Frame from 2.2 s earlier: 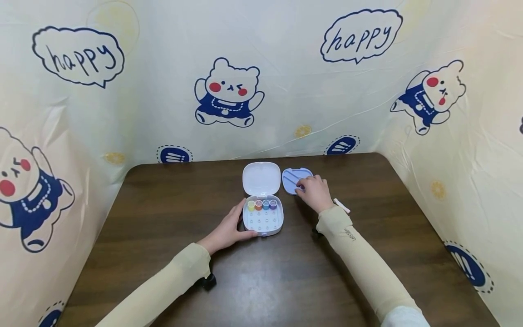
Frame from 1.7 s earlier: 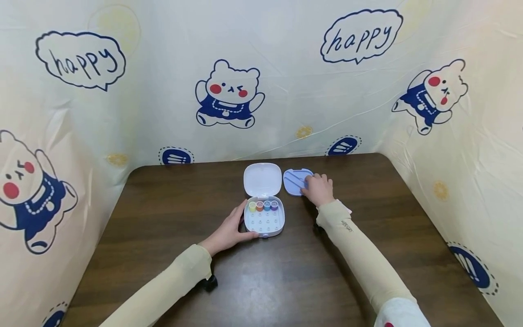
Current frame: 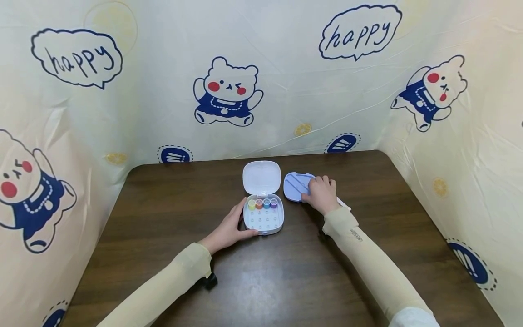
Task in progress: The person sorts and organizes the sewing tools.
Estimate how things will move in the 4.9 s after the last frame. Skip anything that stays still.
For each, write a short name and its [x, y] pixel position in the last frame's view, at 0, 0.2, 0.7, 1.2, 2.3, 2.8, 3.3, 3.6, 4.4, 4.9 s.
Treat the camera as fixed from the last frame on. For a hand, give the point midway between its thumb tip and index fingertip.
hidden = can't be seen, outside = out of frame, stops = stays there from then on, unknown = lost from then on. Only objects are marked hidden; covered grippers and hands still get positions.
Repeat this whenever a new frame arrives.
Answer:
blue plastic insert tray: [299, 187] [300, 189] [302, 194] [299, 200] [271, 208] [262, 211] stops
right hand: [301, 194] [302, 197] [303, 199] [300, 206] [272, 214] [264, 216] stops

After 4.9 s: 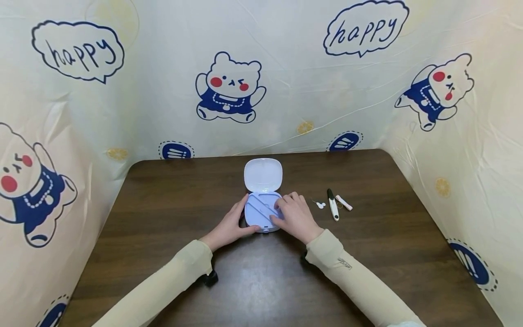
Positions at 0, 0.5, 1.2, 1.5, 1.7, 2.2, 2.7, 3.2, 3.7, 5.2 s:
pink and white needle tube: [344, 203] [344, 203] [344, 203] [344, 203] [344, 203] [344, 202] [344, 202] [344, 202] [344, 202] [330, 201]
right hand: [267, 213] [287, 207] [317, 204] [330, 202] [336, 202] [343, 205] [343, 206] [342, 208] [343, 208] [330, 206]

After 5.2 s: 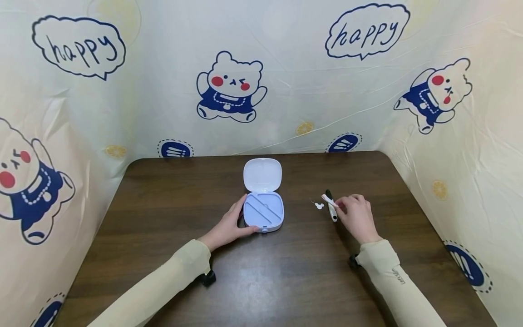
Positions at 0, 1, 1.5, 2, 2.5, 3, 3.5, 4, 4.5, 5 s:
pink and white needle tube: [330, 202] [317, 204] [310, 204] [305, 204] [301, 203] [294, 202] [287, 205] [280, 206] [273, 209] [262, 213]
right hand: [329, 207] [317, 210] [309, 210] [304, 211] [300, 210] [293, 209] [286, 210] [279, 212] [273, 214] [262, 218]

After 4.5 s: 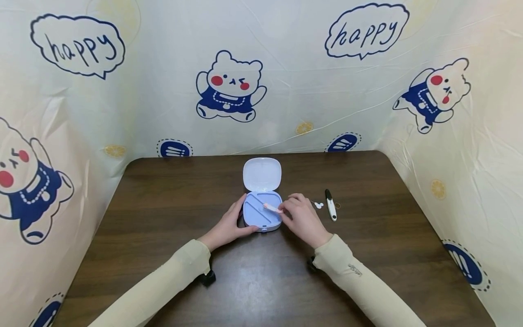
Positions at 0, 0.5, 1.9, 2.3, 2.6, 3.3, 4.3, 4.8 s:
pink and white needle tube: [273, 209] [262, 213] stops
right hand: [272, 214] [262, 217] [258, 219] [259, 220] [261, 219] [280, 211] [311, 207] [328, 207]

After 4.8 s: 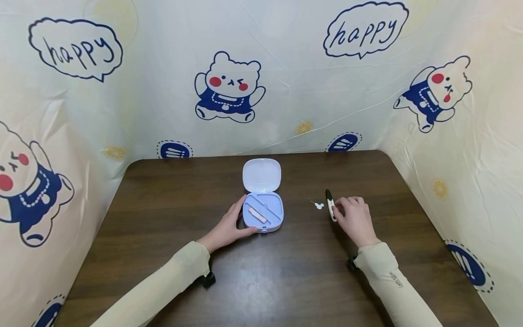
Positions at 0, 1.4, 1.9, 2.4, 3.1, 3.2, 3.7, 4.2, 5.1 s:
small metal thimble ring: hidden [339, 206] [339, 206] [340, 206] [340, 205] [340, 204] [335, 205] [324, 206] [303, 209]
right hand: [328, 208] [332, 207] [331, 208] [333, 207] [335, 205] [334, 205] [327, 206] [318, 208] [296, 211]

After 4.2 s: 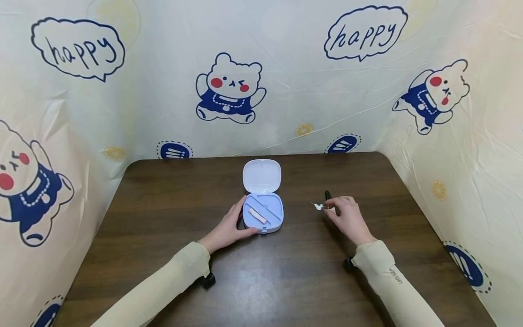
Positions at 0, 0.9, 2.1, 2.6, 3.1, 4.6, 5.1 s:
small metal thimble ring: [324, 207] [303, 209] [278, 214] [274, 214] [268, 215] [252, 219] [252, 219]
right hand: [318, 209] [296, 211] [271, 217] [266, 217] [260, 218] [244, 221] [245, 221]

